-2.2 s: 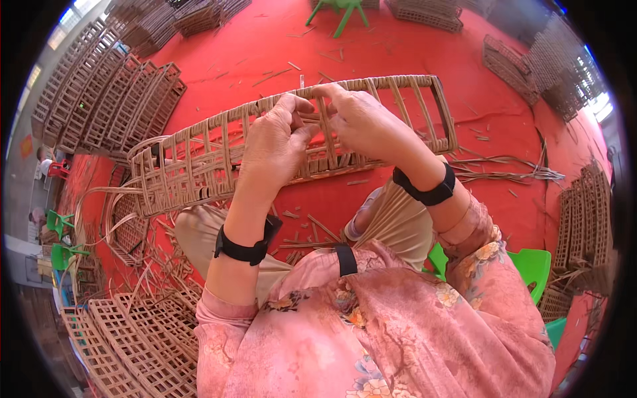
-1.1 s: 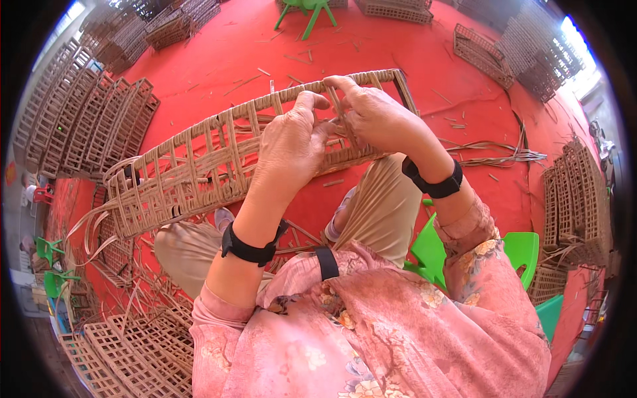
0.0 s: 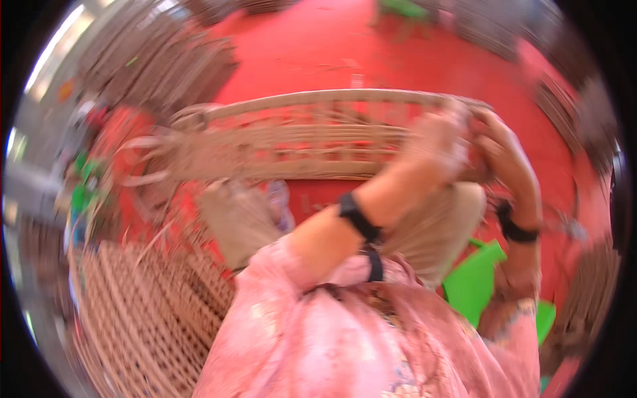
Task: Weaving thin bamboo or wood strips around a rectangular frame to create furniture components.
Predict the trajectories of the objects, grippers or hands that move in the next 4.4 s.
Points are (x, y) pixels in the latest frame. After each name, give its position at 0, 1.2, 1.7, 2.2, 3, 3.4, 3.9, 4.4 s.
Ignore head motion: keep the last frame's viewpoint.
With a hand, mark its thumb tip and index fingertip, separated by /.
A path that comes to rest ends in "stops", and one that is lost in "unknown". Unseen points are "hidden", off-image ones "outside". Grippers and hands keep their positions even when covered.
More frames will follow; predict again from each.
long woven basket frame: (328, 134) (307, 140) (319, 138) (327, 137) (362, 136) (353, 142) (358, 140) (330, 148)
bunch of long weaving strips: (318, 137) (309, 132) (338, 127) (349, 125) (373, 114) (373, 124) (376, 125) (356, 163)
left hand: (452, 139)/(456, 121) (153, 152)/(141, 144) (180, 166)/(173, 156) (197, 188)/(173, 161) (220, 194)/(188, 179) (229, 206)/(192, 191) (231, 207)/(193, 190) (248, 210)/(206, 187)
right hand: (478, 140)/(466, 116) (558, 158)/(556, 148) unknown

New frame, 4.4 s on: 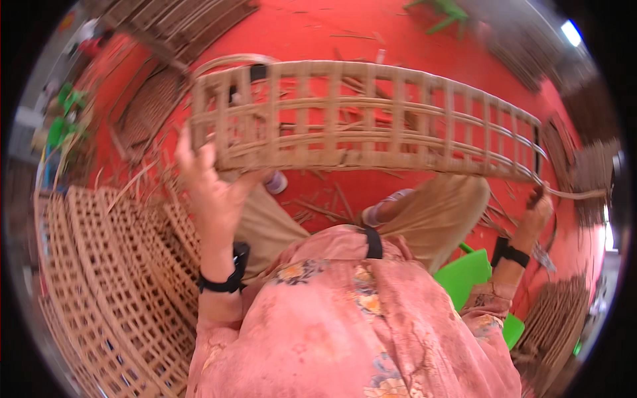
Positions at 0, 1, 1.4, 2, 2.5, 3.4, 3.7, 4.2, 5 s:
long woven basket frame: (368, 117) (338, 112) (338, 113) (349, 110) (374, 117) (404, 109) (407, 98) (412, 90) (425, 102)
bunch of long weaving strips: (368, 136) (346, 139) (344, 143) (353, 141) (371, 141) (400, 134) (406, 102) (418, 80) (427, 107)
left hand: (267, 168)/(217, 132) (251, 173)/(238, 137) (243, 165)/(240, 144) (332, 155)/(341, 130) (325, 155)/(335, 134) (369, 142)/(393, 124) (357, 104)/(370, 83) (421, 113)/(431, 75) (427, 126)/(437, 107)
right hand: (550, 182)/(543, 184) (272, 170)/(253, 138) (271, 163)/(254, 148) (360, 158)/(358, 127) (360, 160)/(369, 133) (403, 152)/(411, 127) (385, 117)/(401, 94) (442, 112)/(454, 84) (437, 134)/(455, 112)

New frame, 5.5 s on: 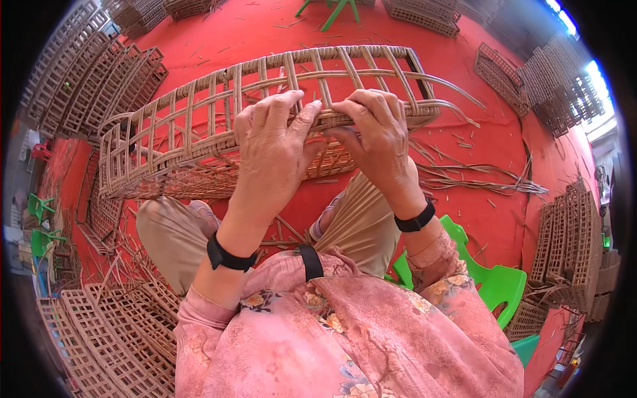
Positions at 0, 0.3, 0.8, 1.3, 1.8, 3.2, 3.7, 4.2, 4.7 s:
long woven basket frame: (267, 119) (268, 119) (270, 128) (267, 125) (270, 119) (270, 137) (254, 137) stops
bunch of long weaving strips: (274, 129) (289, 127) (299, 139) (254, 150) (240, 156) (226, 197) hidden hidden hidden
pair of long flat weaving strips: hidden hidden hidden hidden hidden (89, 249) (129, 251) (146, 206) (121, 277)
left hand: (317, 147)/(317, 106) (309, 141)/(314, 115) (358, 145)/(373, 117) (379, 147)/(385, 124) (266, 174)/(243, 134) (41, 246)/(35, 238) (135, 240)/(110, 214) (113, 259)/(92, 251) (119, 279)/(119, 268)
right hand: (332, 135)/(338, 106) (351, 132)/(364, 100) (377, 141)/(384, 118) (403, 137)/(408, 117) (416, 130)/(421, 110) (293, 84)/(301, 33) (191, 90)/(165, 98) (135, 101)/(127, 105) (93, 257)/(108, 253)

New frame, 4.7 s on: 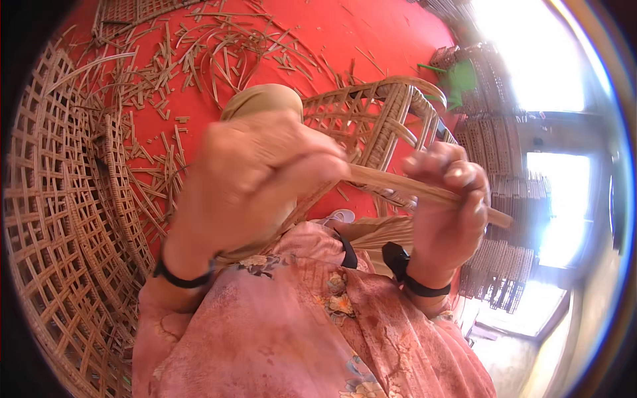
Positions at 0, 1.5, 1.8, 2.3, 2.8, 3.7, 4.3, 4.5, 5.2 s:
long woven basket frame: (383, 139) (401, 154) (401, 153) (400, 155) (395, 154) (393, 155) (392, 155) (393, 154) (393, 160)
pair of long flat weaving strips: (343, 174) (338, 151) (344, 155) (347, 155) (347, 153) (341, 162) (347, 163) (330, 169) (405, 159)
left hand: (327, 167)/(331, 149) (331, 137)/(323, 136) (344, 144)/(335, 140) (343, 128)/(339, 125) (347, 133)/(334, 141) (363, 144)/(342, 145) (366, 152)/(341, 159) (372, 147)/(344, 142) (409, 155)/(422, 140)
right hand: (483, 201)/(435, 176) (412, 158)/(417, 128) (408, 160)/(413, 131) (407, 160)/(412, 128) (406, 159)/(410, 125) (400, 162)/(407, 128) (396, 161)/(404, 128) (397, 161)/(406, 126) (436, 178)/(440, 154)

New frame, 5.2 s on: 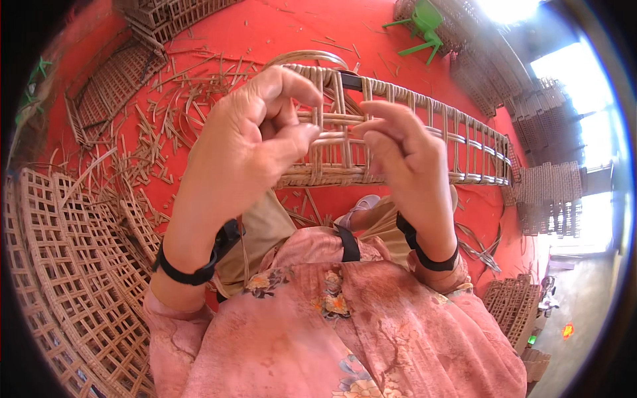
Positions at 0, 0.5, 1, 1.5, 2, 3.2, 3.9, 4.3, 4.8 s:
long woven basket frame: (376, 131) (395, 134) (408, 139) (405, 139) (423, 144) (439, 149) (441, 150) (457, 153) (446, 152)
pair of long flat weaving strips: (317, 137) (322, 143) (371, 149) (367, 156) (413, 163) (427, 169) (440, 166) (470, 170) (456, 169)
left hand: (309, 134)/(316, 111) (312, 146)/(309, 127) (376, 149)/(375, 128) (362, 153)/(368, 129) (418, 164)/(416, 140) (426, 168)/(432, 150) (441, 168)/(449, 158) (470, 171)/(473, 156) (454, 171)/(462, 159)
right hand: (373, 137)/(366, 108) (353, 147)/(343, 118) (413, 149)/(409, 124) (389, 159)/(386, 124) (442, 165)/(444, 136) (458, 171)/(460, 144) (457, 173)/(462, 148) (490, 172)/(497, 150) (467, 170)/(466, 150)

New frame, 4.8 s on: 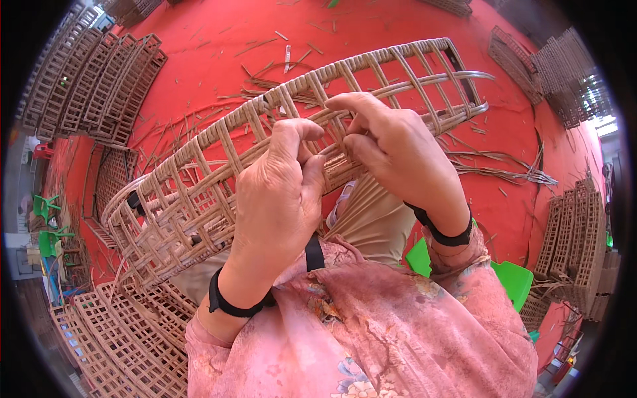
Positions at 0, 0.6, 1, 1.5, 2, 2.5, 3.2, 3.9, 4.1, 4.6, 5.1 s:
long woven basket frame: (284, 147) (302, 145) (311, 138) (262, 160) (262, 139) (285, 127) (300, 156) (314, 149) (319, 152) (319, 145) (309, 145)
pair of long flat weaving strips: (323, 154) (393, 114) (375, 119) (213, 215) (233, 157) (290, 137) (307, 166) (328, 158) (345, 156) (345, 155) (337, 156)
left hand: (315, 162)/(314, 139) (387, 116)/(385, 96) (370, 120)/(372, 100) (325, 212)/(320, 191) (225, 198)/(233, 181) (192, 185)/(198, 165) (405, 166)/(404, 143) (421, 152)/(423, 141) (445, 148)/(444, 134) (465, 138)/(461, 135) (451, 152)/(446, 146)
right hand: (356, 136)/(343, 107) (440, 92)/(440, 58) (398, 103)/(392, 85) (442, 99)/(437, 80) (405, 103)/(399, 85) (414, 130)/(414, 98) (448, 150)/(442, 126) (465, 149)/(468, 128) (524, 159)/(535, 140) (466, 154)/(486, 128) (471, 152)/(489, 122)

